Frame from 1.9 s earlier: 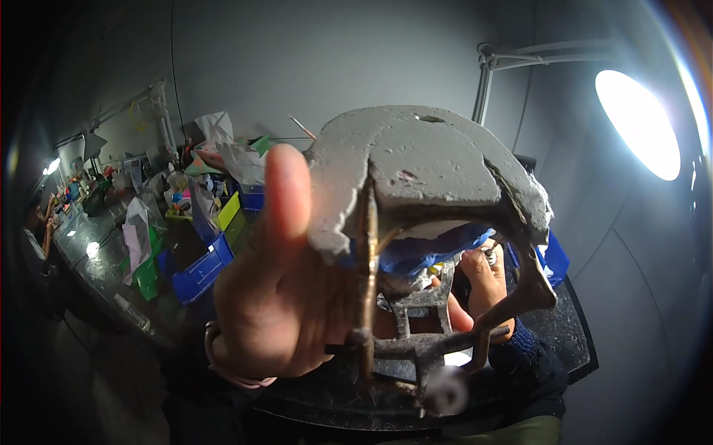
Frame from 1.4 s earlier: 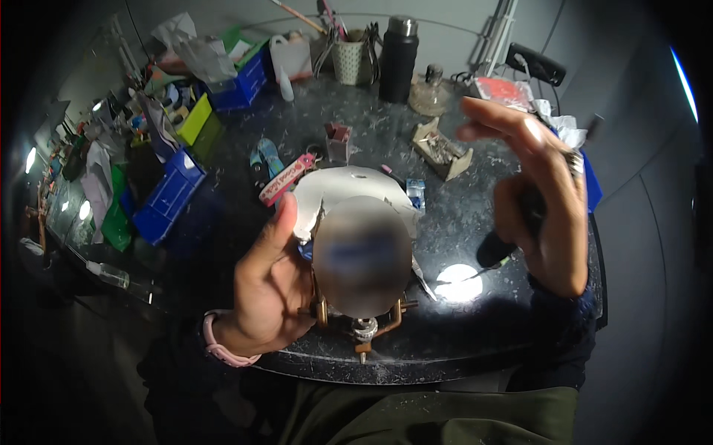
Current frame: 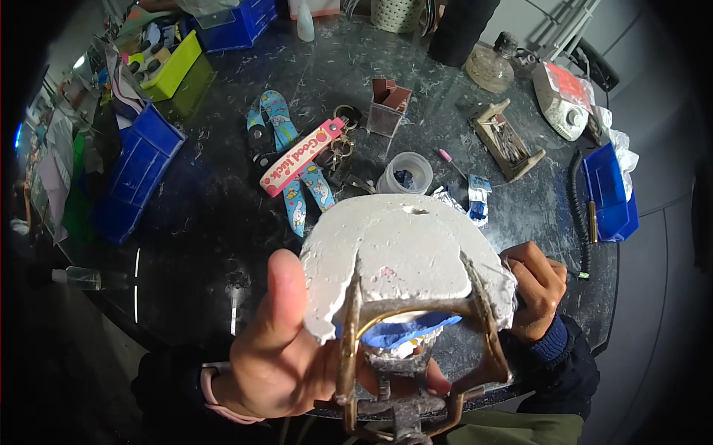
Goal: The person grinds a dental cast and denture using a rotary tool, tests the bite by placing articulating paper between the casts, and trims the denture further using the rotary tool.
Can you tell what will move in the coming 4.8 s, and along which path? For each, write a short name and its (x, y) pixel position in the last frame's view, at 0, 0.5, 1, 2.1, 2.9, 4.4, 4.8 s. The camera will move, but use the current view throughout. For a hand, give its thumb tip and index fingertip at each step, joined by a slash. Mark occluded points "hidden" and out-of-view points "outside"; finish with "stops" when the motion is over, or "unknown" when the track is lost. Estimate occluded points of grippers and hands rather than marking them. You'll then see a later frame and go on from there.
dental articulator with blue and white casts: (407, 311) (407, 312) (393, 314) (414, 315) (415, 304) (422, 346) (420, 382)
black rotary tool handpiece: hidden hidden (503, 304) hidden hidden (521, 325) (514, 332)
pink upper partial denture: hidden hidden hidden hidden hidden (417, 346) (430, 389)
left hand: (221, 247)/(381, 235) (226, 240)/(389, 234) (254, 238)/(388, 242) (275, 242)/(380, 244) (393, 337)/(388, 242) (420, 409)/(410, 285) outside/(435, 339)
right hand: (486, 263)/(489, 255) (482, 265)/(488, 259) (478, 268)/(483, 262) (479, 270)/(483, 263) (480, 269)/(482, 258) (464, 347)/(472, 329) (450, 367)/(466, 341)

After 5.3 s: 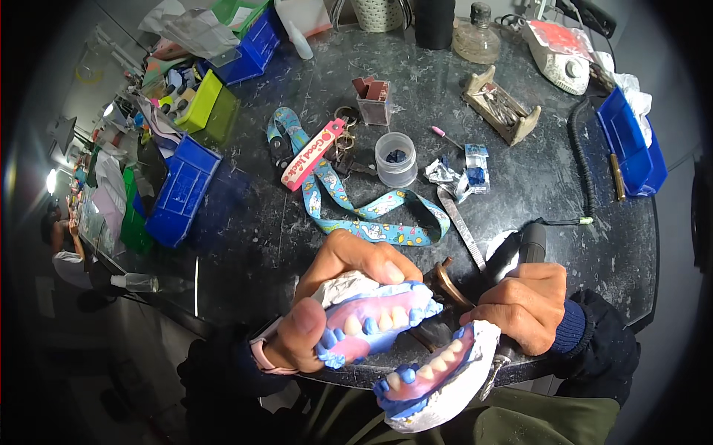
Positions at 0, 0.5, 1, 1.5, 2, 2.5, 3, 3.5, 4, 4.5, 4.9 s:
dental articulator with blue and white casts: (412, 339) (408, 327) (395, 303) (393, 297) (393, 297) (390, 295) (381, 300) (344, 328) (341, 342) (356, 337) (355, 355)
black rotary tool handpiece: (524, 289) (527, 255) (527, 243) (526, 237) (525, 242) (522, 243) (524, 268) (530, 268) (532, 266) (519, 267) (536, 36)
pink upper partial denture: (370, 315) (349, 293) (320, 250) (320, 236) (322, 234) (318, 234) (318, 245) (359, 328) (355, 358) (365, 347) (349, 342)
left hand: (277, 313)/(389, 268) (271, 263)/(382, 250) (250, 206)/(347, 216) (251, 194)/(345, 204) (248, 194)/(356, 203) (242, 193)/(356, 211) (259, 199)/(343, 211) (285, 301)/(372, 281) (286, 344)/(380, 308) (301, 348)/(381, 302) (303, 369)/(328, 288)
right hand: (468, 330)/(465, 303) (475, 323)/(469, 297) (484, 294)/(479, 270) (485, 289)/(472, 264) (488, 294)/(471, 268) (479, 291)/(464, 270) (471, 308)/(476, 261) (472, 328)/(484, 253) (473, 324)/(487, 244) (475, 309)/(514, 201) (471, 45)/(494, 40)

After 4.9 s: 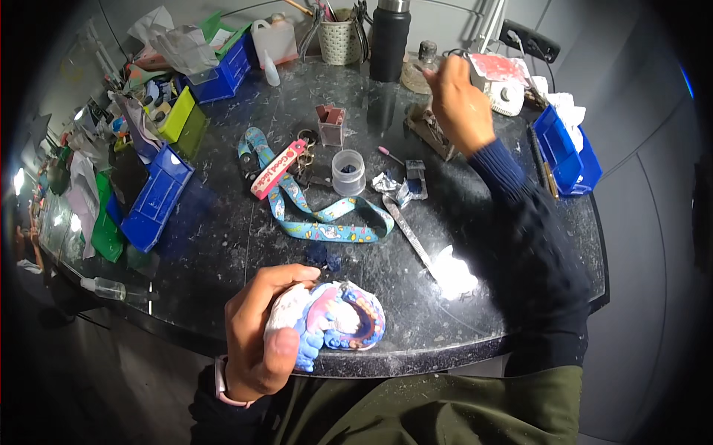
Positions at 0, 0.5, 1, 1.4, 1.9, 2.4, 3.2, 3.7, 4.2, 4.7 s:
dental articulator with blue and white casts: (325, 320) (282, 337) (285, 351) (277, 348) (284, 356) stops
black rotary tool handpiece: (466, 71) (450, 123) stops
flat metal scalpel: (410, 237) (410, 237) (443, 239) (506, 265) (387, 419) (336, 440) (325, 441) (330, 435) (320, 434) (470, 357)
pink upper partial denture: (320, 309) (279, 357) (283, 374) (275, 379) (288, 396) (290, 406) (284, 407) (285, 401) stops
left hand: (286, 325)/(297, 272) (315, 415)/(265, 311) (321, 420)/(266, 330) (325, 424)/(263, 329) (334, 419)/(274, 350) (326, 426)/(273, 358) (323, 421)/(270, 358) (334, 422)/(269, 356) (329, 423)/(266, 353) (330, 414)/(270, 357)
right hand: (412, 82)/(431, 77) (412, 248)/(423, 226) (461, 242)/(458, 232) (505, 265)/(505, 250) (391, 432)/(408, 420) outside outside outside/(338, 438) (338, 444)/(330, 439) (446, 354)/(448, 336)

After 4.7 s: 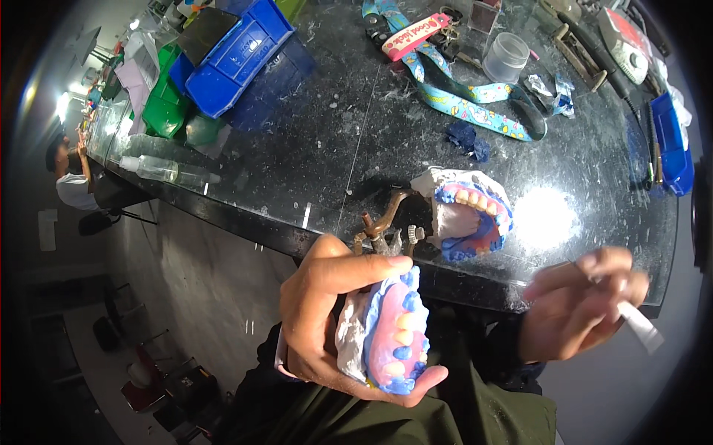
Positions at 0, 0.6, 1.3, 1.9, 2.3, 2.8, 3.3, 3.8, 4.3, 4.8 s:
dental articulator with blue and white casts: (412, 265) (417, 264) (420, 296) (421, 296) (443, 299) (331, 350) (383, 350) (408, 357) (413, 406) (416, 407)
flat metal scalpel: (624, 309) (576, 161) stops
pink upper partial denture: (394, 329) (401, 338) (409, 307) (325, 254) (333, 236) (306, 340) (403, 343) (437, 350) (466, 411) (467, 408)
left hand: (439, 355)/(403, 260) (436, 359)/(404, 272) (404, 404)/(419, 223) (275, 216)/(378, 204) (268, 200)/(391, 193) (346, 406)/(307, 263) (416, 379)/(384, 304) (422, 384)/(407, 323) (390, 433)/(427, 387) (396, 433)/(423, 394)
right hand: (610, 298)/(614, 276) (480, 317)/(544, 189) (434, 319)/(448, 311) (403, 357)/(539, 332) (441, 396)/(608, 332) (461, 406)/(480, 284) (416, 374)/(445, 317) (432, 374)/(458, 347) (432, 402)/(443, 392) (427, 410)/(441, 394)

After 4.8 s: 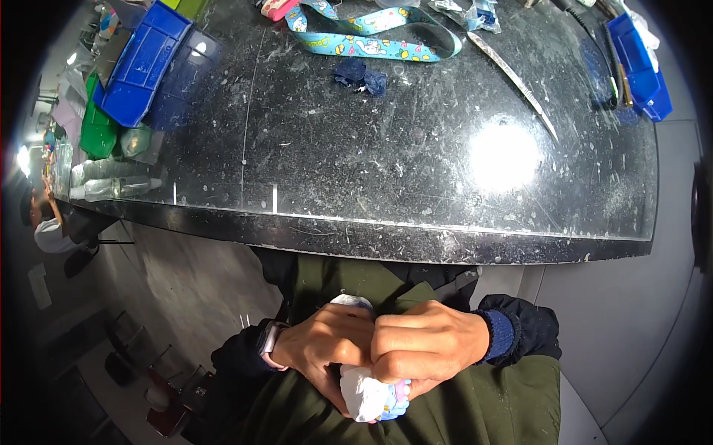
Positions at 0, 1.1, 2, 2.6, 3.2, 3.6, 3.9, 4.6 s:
dental articulator with blue and white casts: (368, 380) (362, 376) (360, 372) (261, 300) (252, 223) (253, 236) (233, 230) (211, 280)
pink upper partial denture: (399, 388) (392, 378) (458, 301) (505, 223) (500, 95) stops
left hand: (360, 409)/(373, 366) (353, 408)/(369, 356) (349, 407)/(376, 357) (158, 314)/(217, 193) (115, 169)/(222, 137) (106, 166)/(228, 132) (68, 196)/(179, 116) (181, 413)/(89, 247)
right hand: (379, 384)/(387, 366) (377, 384)/(378, 349) (389, 378)/(401, 373) (499, 215)/(534, 200) (390, 351)/(358, 296) (377, 367)/(366, 318) (380, 344)/(372, 338) (376, 307)/(444, 255)

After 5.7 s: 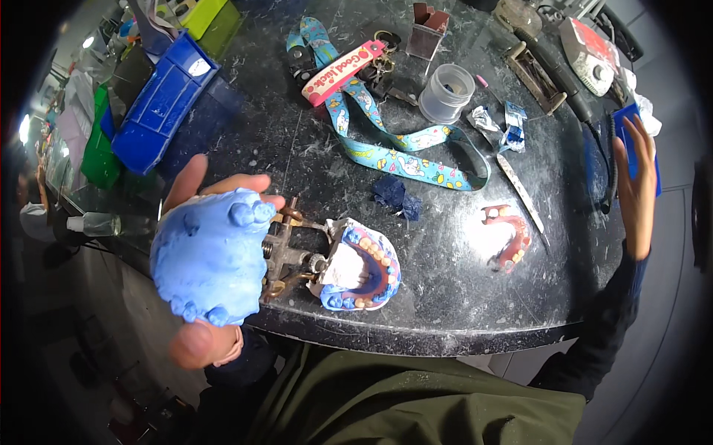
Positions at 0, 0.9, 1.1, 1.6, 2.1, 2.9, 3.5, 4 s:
dental articulator with blue and white casts: (284, 258) (289, 238) (281, 243) (309, 239) (327, 216) (418, 240) (411, 253) (409, 251)
black rotary tool handpiece: (559, 80) (559, 80) (559, 80) (571, 50) (533, 237) (536, 258) stops
left hand: (172, 322)/(211, 149) (258, 284)/(209, 195) (168, 277)/(224, 154) (154, 181)/(303, 161) (223, 113)/(327, 152) (387, 156)/(458, 85) (397, 132)/(489, 129) (359, 116)/(484, 148)
right hand: (625, 145)/(632, 126) (604, 113)/(596, 96) (587, 93)/(584, 80) (539, 62)/(549, 28) (490, 257)/(508, 227) (425, 345)/(504, 294) (422, 359)/(497, 304) (418, 357)/(499, 299)

